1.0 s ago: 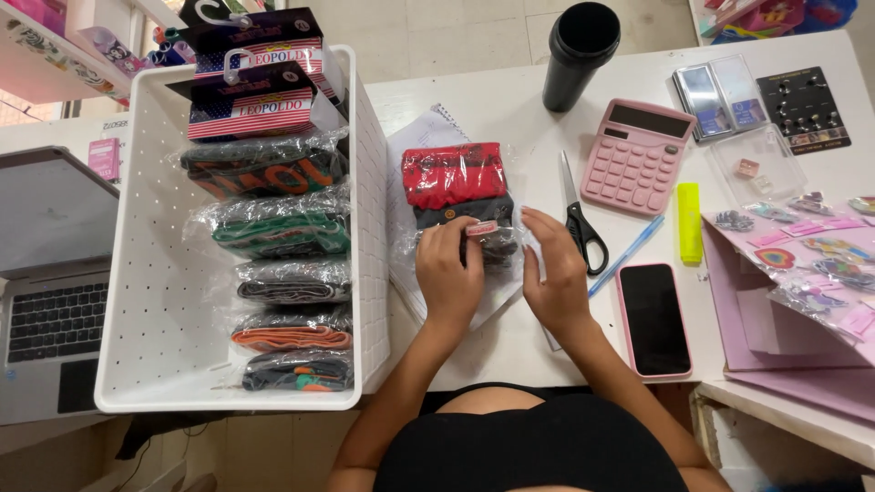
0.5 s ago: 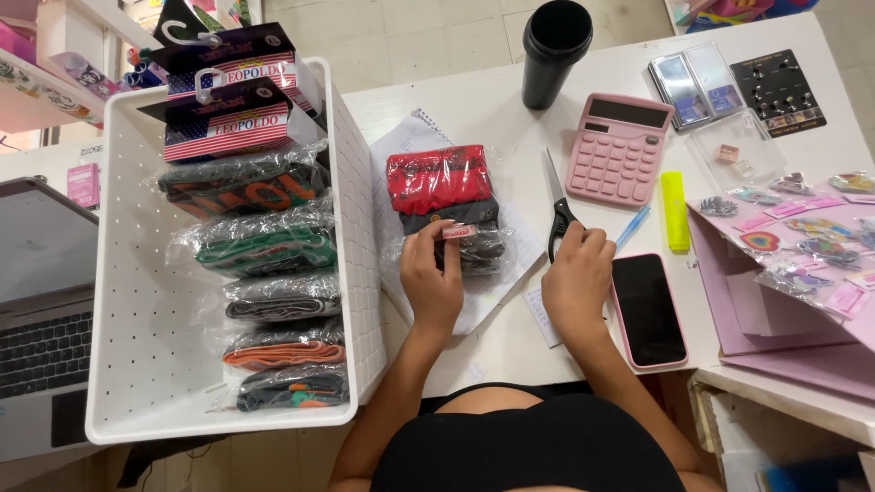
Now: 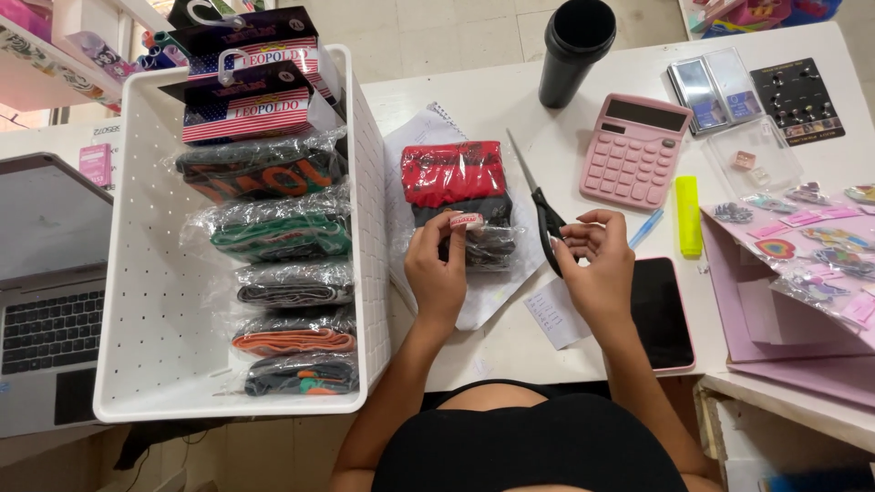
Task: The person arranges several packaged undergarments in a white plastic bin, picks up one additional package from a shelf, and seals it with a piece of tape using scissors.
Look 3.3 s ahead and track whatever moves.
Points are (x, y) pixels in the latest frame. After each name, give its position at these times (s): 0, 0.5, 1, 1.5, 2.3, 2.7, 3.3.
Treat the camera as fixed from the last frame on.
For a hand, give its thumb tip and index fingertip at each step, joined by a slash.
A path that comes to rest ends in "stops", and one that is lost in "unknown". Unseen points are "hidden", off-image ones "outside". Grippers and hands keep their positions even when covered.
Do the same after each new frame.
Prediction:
black-handled scissors: (543, 206) (552, 266) (504, 239) (549, 207) (534, 208) stops
small roll of clear tape: (466, 220) (466, 215) (474, 219) (465, 222) (500, 245) (523, 222) hidden
left hand: (460, 222)/(458, 216) (460, 218)/(456, 214) (467, 220)/(464, 210) (458, 221)/(463, 208) (496, 245)/(490, 234) (501, 248)/(504, 230) (457, 240)/(451, 207)
right hand: (556, 243)/(587, 220) (579, 302)/(574, 260) (533, 266)/(523, 237) (566, 240)/(568, 206) (501, 254)/(504, 241) (543, 227)/(535, 211) (473, 271)/(475, 224)

